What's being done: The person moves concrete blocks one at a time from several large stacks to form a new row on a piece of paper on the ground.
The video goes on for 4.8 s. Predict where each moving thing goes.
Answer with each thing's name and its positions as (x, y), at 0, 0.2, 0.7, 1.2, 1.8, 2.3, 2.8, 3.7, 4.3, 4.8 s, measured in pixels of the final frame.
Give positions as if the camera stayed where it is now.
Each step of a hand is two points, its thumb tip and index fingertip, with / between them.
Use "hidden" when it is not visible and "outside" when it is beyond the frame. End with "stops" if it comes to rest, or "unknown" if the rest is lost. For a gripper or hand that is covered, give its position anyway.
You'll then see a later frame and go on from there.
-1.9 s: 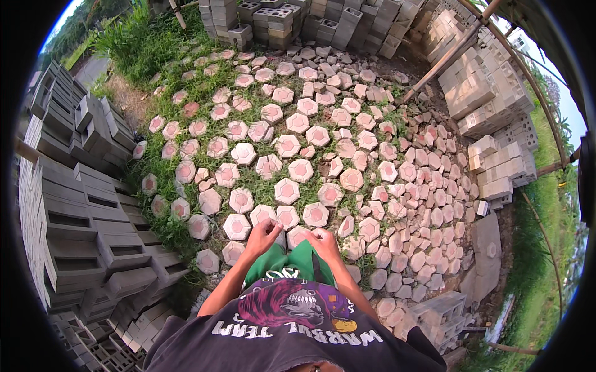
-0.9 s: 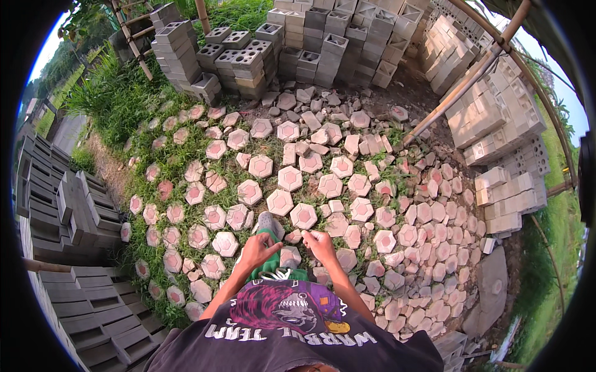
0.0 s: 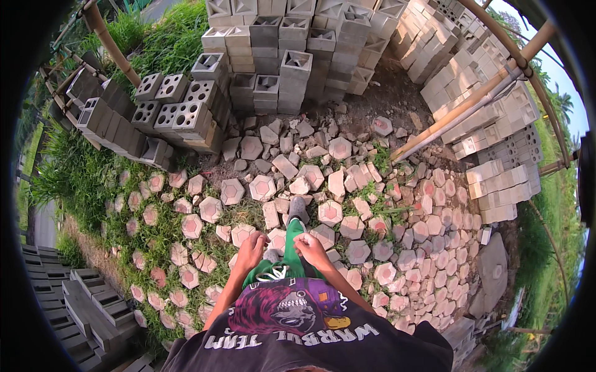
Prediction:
light gray patterned concrete block: (267, 85) (267, 85) (267, 85) (267, 85) (267, 85) (265, 86) (265, 87) (249, 79) (248, 103) (258, 178)
left hand: (263, 237)/(267, 242) (269, 202)/(270, 206) (284, 156)/(277, 161) (254, 108)/(254, 114) (255, 107)/(253, 109) (267, 100)/(267, 105) (269, 98)/(268, 102) (240, 95)/(239, 101) (230, 99)/(228, 100) (247, 155)/(252, 152)
right hand: (296, 240)/(295, 241) (296, 198)/(295, 198) (315, 159)/(315, 163) (289, 131)/(290, 135) (262, 90)/(265, 91) (273, 84)/(272, 79) (268, 82)/(268, 82) (258, 78)/(266, 84) (274, 125)/(261, 127) (266, 218)/(263, 204)

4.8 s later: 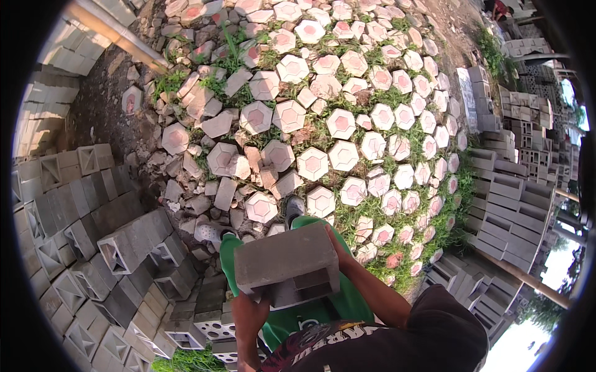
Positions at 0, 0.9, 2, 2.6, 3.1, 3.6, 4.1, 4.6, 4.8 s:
light gray patterned concrete block: (287, 267) (464, 133) (507, 112) (521, 109) (521, 96) (521, 99) (519, 102) (496, 103) (493, 105)
left hand: (268, 296)/(258, 288) (451, 89)/(450, 103) (508, 89)/(504, 97) (521, 91)/(516, 98) (514, 83)/(511, 85) (516, 88)/(514, 88) (516, 95)/(511, 93) (493, 97)/(488, 93) (490, 99)/(484, 92)
right hand: (326, 223)/(305, 230) (482, 155)/(468, 140) (509, 133)/(502, 124) (523, 131)/(516, 125) (528, 110)/(520, 106) (525, 109)/(518, 105) (520, 110)/(515, 111) (498, 109)/(494, 112) (494, 111)/(491, 114)

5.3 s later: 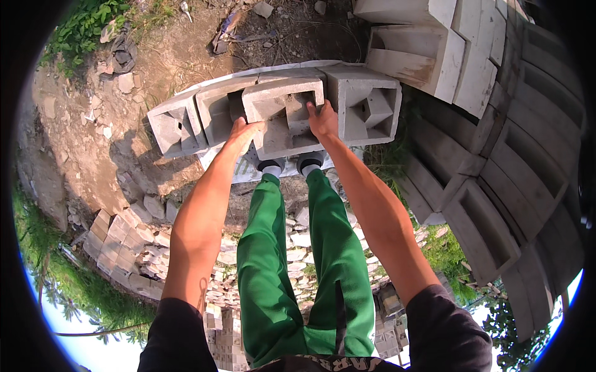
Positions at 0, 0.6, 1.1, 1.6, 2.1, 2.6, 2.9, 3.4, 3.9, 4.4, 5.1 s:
light gray patterned concrete block: (286, 117) (286, 119) (287, 118) (299, 119) (299, 117) (324, 127) (324, 127) (324, 127) (324, 127) hidden hidden
left hand: (261, 125)/(249, 123) (237, 89)/(247, 93) (249, 89)/(253, 92) (264, 85)/(262, 88) (259, 82)/(260, 91) (276, 148)/(269, 140) (310, 273)/(309, 256) (338, 346)/(327, 335) (377, 356)/(369, 346) (364, 357)/(362, 351) (376, 353)/(375, 351)
right hand: (308, 105)/(320, 103) (297, 149)/(311, 147) (304, 142)/(305, 142) (315, 142)/(316, 140) (310, 141)/(313, 141) (293, 186)/(290, 188) (308, 286)/(299, 289) (336, 338)/(331, 335) (365, 350)/(360, 345) (356, 349)/(347, 347) (368, 348)/(367, 345)

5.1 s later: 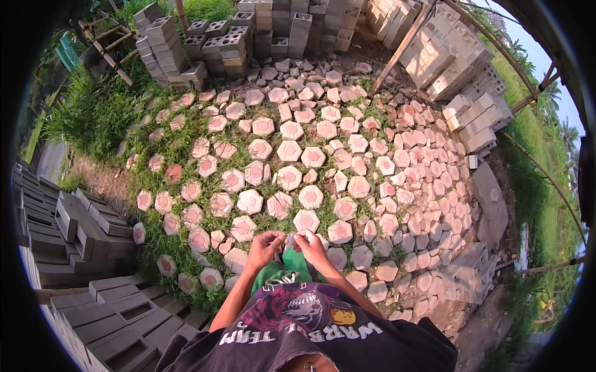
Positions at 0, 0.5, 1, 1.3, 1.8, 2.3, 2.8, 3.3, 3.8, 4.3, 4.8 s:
left hand: (283, 236)/(284, 237) (275, 140)/(286, 153) (298, 97)/(300, 111) (316, 81)/(314, 84) (314, 52)/(307, 55) (306, 32)/(304, 39) (294, 24)/(295, 26) (281, 11)/(279, 11) (279, 25)/(280, 26) (285, 0)/(280, 9) (288, 3)/(278, 8)
right hand: (296, 235)/(295, 239) (297, 140)/(297, 155) (311, 112)/(311, 116) (322, 93)/(321, 96) (323, 56)/(324, 61) (321, 42)/(321, 45) (311, 23)/(316, 28) (295, 14)/(297, 17) (299, 17)/(300, 19) outside outside

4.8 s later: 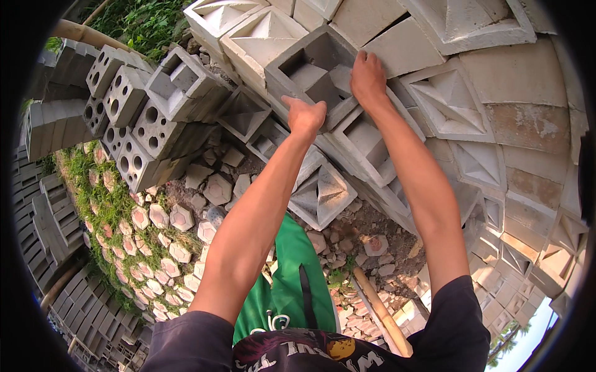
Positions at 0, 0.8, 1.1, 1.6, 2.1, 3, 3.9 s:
dark gray patterned concrete block: (317, 75) (310, 88) (314, 88) (237, 191) (184, 310) (161, 336) (144, 350)
left hand: (323, 106)/(280, 101) (310, 117)/(269, 111) (261, 98)/(289, 96) (195, 208)/(219, 186) (175, 310)/(189, 297) (175, 356)/(170, 346) (152, 364)/(150, 355)
right hand: (355, 68)/(362, 58) (328, 69)/(338, 56) (329, 68)/(335, 58) (238, 169)/(243, 150) (179, 306)/(185, 291) (143, 327)/(150, 326) (132, 345)/(137, 347)

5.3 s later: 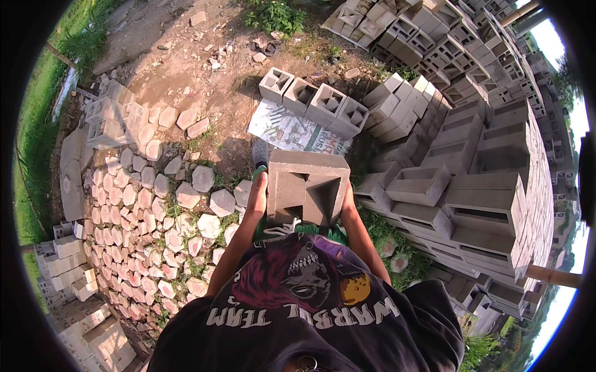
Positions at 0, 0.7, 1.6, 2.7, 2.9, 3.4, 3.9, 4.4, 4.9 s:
dark gray patterned concrete block: (306, 191) (284, 93) (284, 97) (296, 92) (295, 91) (291, 92) (297, 94) stops
left hand: (262, 173)/(271, 169) (267, 85)/(266, 83) (272, 95)/(271, 92) (284, 91)/(283, 90) (290, 81)/(285, 82) (288, 82)/(286, 80) (294, 83)/(291, 81) stops
right hand: (345, 171)/(329, 169) (320, 89)/(307, 91) (297, 99)/(301, 105) (304, 94)/(311, 100) (296, 101)/(298, 113) (297, 104)/(294, 110) (303, 105)/(301, 111) (303, 107)/(300, 112) (297, 101)/(293, 108)

